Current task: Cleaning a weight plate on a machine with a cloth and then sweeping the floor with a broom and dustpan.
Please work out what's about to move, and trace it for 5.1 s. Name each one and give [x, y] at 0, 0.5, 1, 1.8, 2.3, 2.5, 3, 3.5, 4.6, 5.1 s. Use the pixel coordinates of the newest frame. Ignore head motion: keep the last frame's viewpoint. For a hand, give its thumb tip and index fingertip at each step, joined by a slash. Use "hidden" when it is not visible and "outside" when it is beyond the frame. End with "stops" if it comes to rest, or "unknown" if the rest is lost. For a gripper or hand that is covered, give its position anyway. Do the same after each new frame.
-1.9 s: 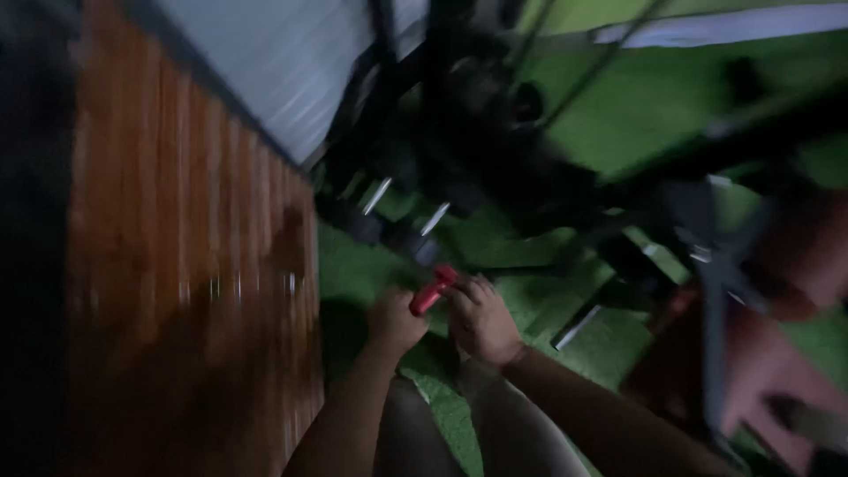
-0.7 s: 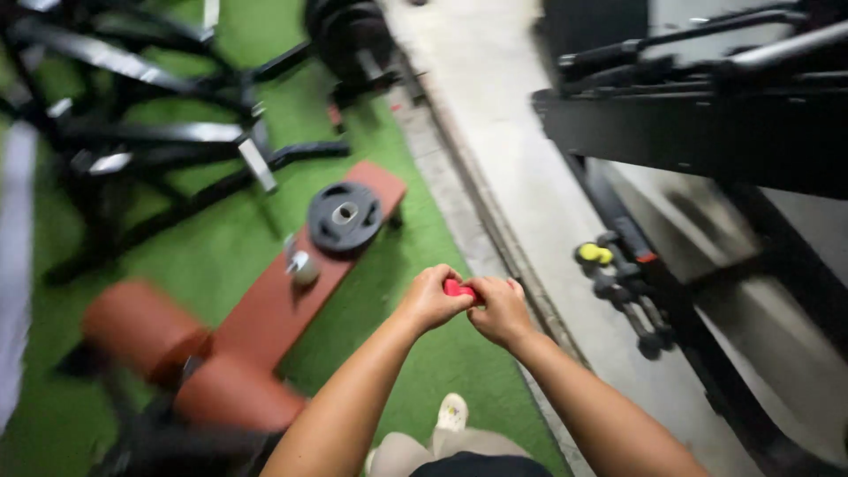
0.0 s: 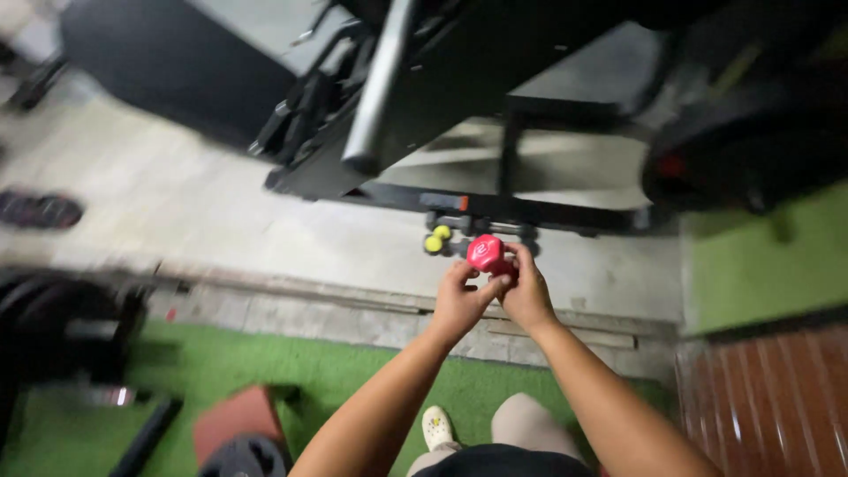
small red dumbbell: [492, 258] [629, 200] [766, 115] [796, 64] outside [843, 59] [831, 48] [821, 58] stops
dark brown cloth: hidden [830, 94] [830, 94] [838, 129] outside outside [837, 25] [836, 27] [828, 53] [785, 121]
left hand: [507, 287]/[493, 266] [643, 209]/[633, 200] [776, 122]/[768, 111] [793, 79]/[790, 59] outside [834, 72]/[833, 50] [845, 56]/[833, 54] [838, 72]/[838, 61] outside/[823, 16] [845, 21]/[816, 15]
right hand: [495, 278]/[502, 248] [627, 207]/[633, 200] [806, 100]/[841, 46] [822, 149]/[834, 123] outside outside outside [847, 34]/outside [835, 61]/[845, 41] [813, 104]/[815, 103]

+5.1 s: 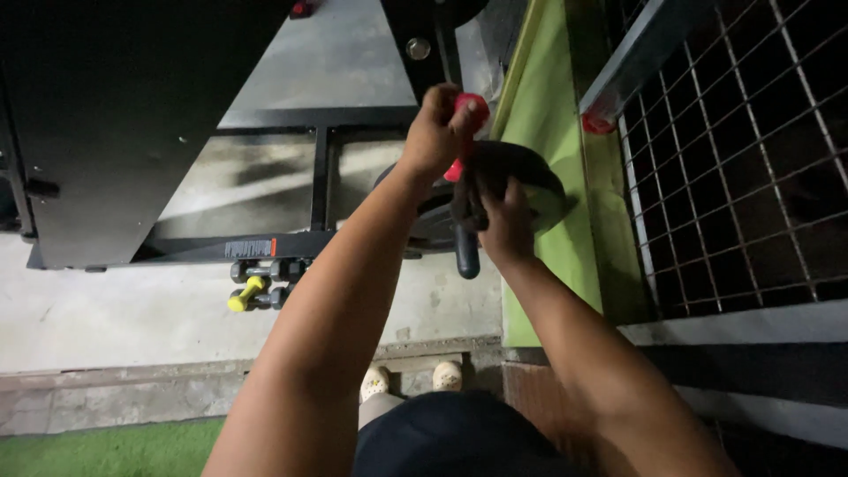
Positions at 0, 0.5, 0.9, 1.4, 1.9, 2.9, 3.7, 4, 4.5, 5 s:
small red dumbbell: [462, 136] [459, 155] [460, 131] [460, 144] [475, 145] [498, 184] [485, 119] [483, 131] [481, 147] [485, 141]
dark brown cloth: [480, 192] [491, 112] [491, 116] [495, 119] [534, 115] [525, 145] [569, 112] [471, 127] [517, 93] [535, 123]
left hand: [472, 101]/[457, 86] [465, 110]/[462, 92] [461, 105]/[457, 94] [466, 100]/[469, 93] [477, 109]/[479, 114] [488, 170]/[508, 172] [491, 132]/[490, 111] [492, 158]/[485, 142] [476, 130]/[481, 110] [485, 102]/[484, 101]
right hand: [481, 185]/[493, 177] [467, 117]/[488, 95] [473, 123]/[499, 112] [476, 117]/[506, 110] [537, 102]/[524, 99] [502, 156]/[518, 132] [558, 112]/[572, 86] [476, 138]/[478, 92] [499, 92]/[514, 70] [527, 122]/[524, 114]

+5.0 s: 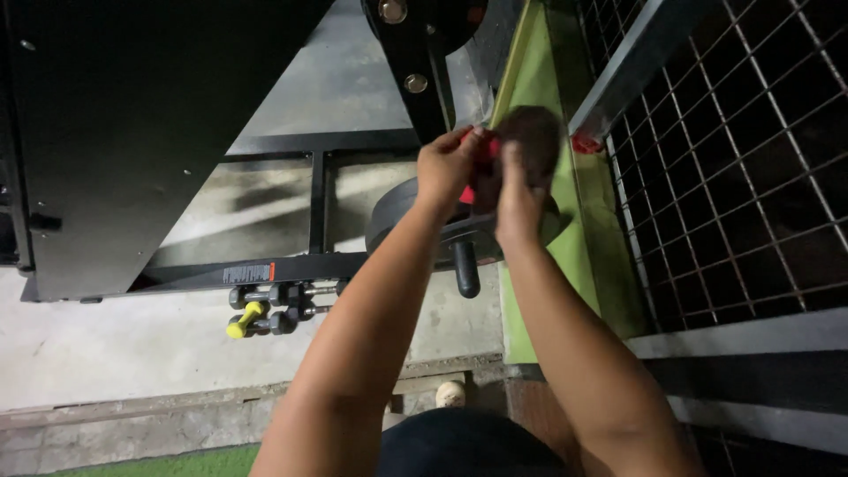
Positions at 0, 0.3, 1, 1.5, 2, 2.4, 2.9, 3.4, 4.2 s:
small red dumbbell: [478, 167] [482, 169] [479, 169] [477, 160] [479, 178] [478, 152] [486, 155] [467, 156] [474, 193]
dark brown cloth: [525, 148] [513, 117] [513, 136] [503, 196] [495, 127] [510, 138] [507, 201] [493, 177] [497, 155]
left hand: [477, 131]/[476, 130] [489, 142]/[489, 135] [483, 142]/[485, 139] [473, 128]/[470, 127] [475, 160]/[484, 154] [484, 171]/[459, 119] [507, 151]/[475, 121] [485, 135]/[455, 126] [482, 173]/[488, 149]
right hand: [518, 148]/[514, 141] [502, 120]/[511, 107] [503, 130]/[489, 137] [487, 204]/[496, 181] [485, 149]/[504, 115] [501, 139]/[495, 137] [507, 178]/[491, 174] [482, 190]/[482, 152] [490, 155]/[491, 131]

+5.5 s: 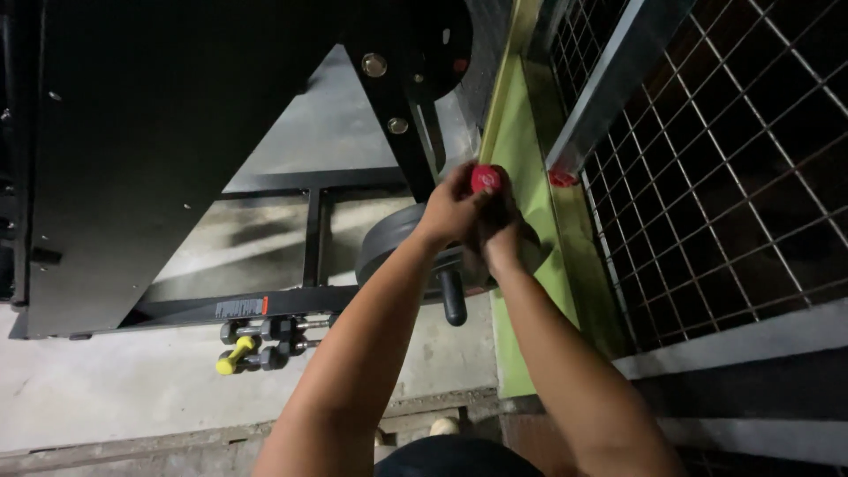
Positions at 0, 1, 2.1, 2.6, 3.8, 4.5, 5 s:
small red dumbbell: [486, 186] [472, 200] [489, 195] [471, 234] [463, 186] [477, 211] [474, 200]
dark brown cloth: [490, 223] [477, 168] [483, 283] [463, 245] [487, 231] [517, 204] [501, 176]
left hand: [489, 195]/[477, 164] [478, 197]/[441, 145] [499, 209]/[480, 171] [466, 287]/[447, 246] [479, 189]/[455, 161] [482, 219]/[486, 180] [486, 218]/[467, 166]
right hand: [482, 201]/[486, 186] [475, 176]/[481, 150] [499, 251]/[477, 255] [462, 226]/[456, 239] [439, 249]/[448, 226] [512, 202]/[511, 199] [493, 169]/[485, 171]

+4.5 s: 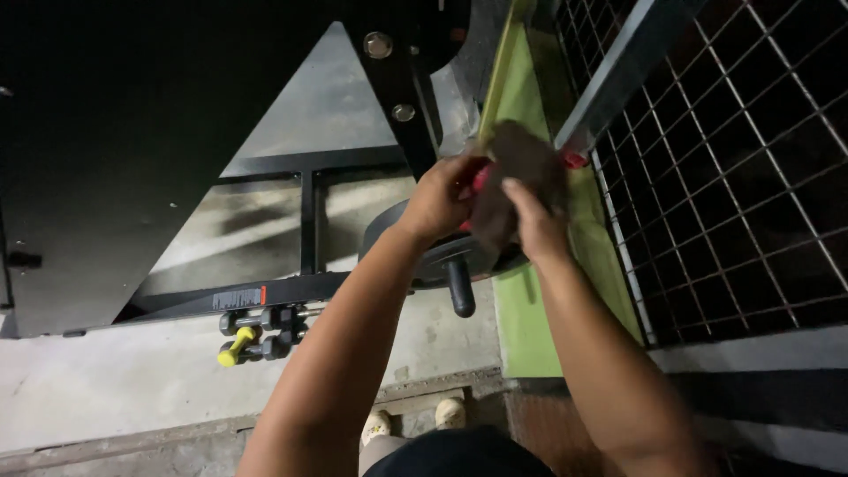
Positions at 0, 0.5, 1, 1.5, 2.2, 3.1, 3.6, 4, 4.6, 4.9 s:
small red dumbbell: [476, 192] [472, 180] [479, 168] [476, 178] [469, 190] [430, 207] [318, 328] [200, 430] [225, 398] [218, 375]
dark brown cloth: [517, 183] [500, 153] [496, 214] [516, 246] [498, 163] [479, 243] [392, 332] [257, 435] [265, 410] [252, 378]
left hand: [481, 200]/[485, 158] [485, 199]/[464, 143] [489, 185]/[474, 139] [485, 188]/[479, 155] [482, 207]/[451, 142] [440, 199]/[401, 195] [300, 322]/[305, 325] [201, 420]/[204, 422] [225, 398]/[214, 385] [223, 380]/[209, 375]
right hand: [512, 181]/[511, 177] [492, 145]/[482, 147] [469, 219]/[480, 191] [512, 241]/[522, 216] [483, 149]/[477, 150] [472, 235]/[478, 216] [380, 332]/[386, 314] [247, 430]/[252, 422] [258, 403]/[261, 402] [242, 374]/[247, 374]

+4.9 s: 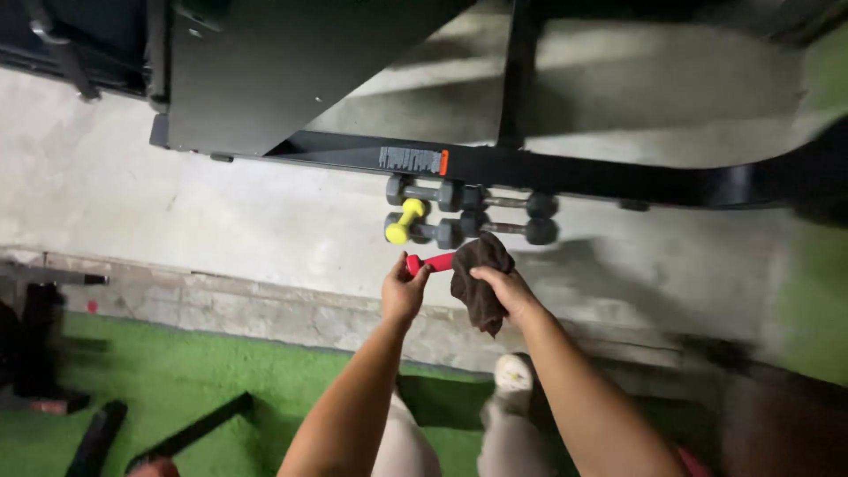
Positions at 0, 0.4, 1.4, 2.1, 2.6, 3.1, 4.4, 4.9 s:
small red dumbbell: [439, 262] [412, 221] [428, 204] [428, 204] [428, 204] hidden hidden hidden
dark brown cloth: [482, 278] [443, 240] [516, 326] outside outside outside outside outside
left hand: [428, 266]/[404, 252] [403, 222]/[392, 213] [501, 299]/[509, 305] [621, 476]/[699, 420] outside outside outside outside
right hand: [474, 270]/[469, 268] [439, 231]/[439, 232] [521, 321]/[512, 319] outside outside outside outside outside

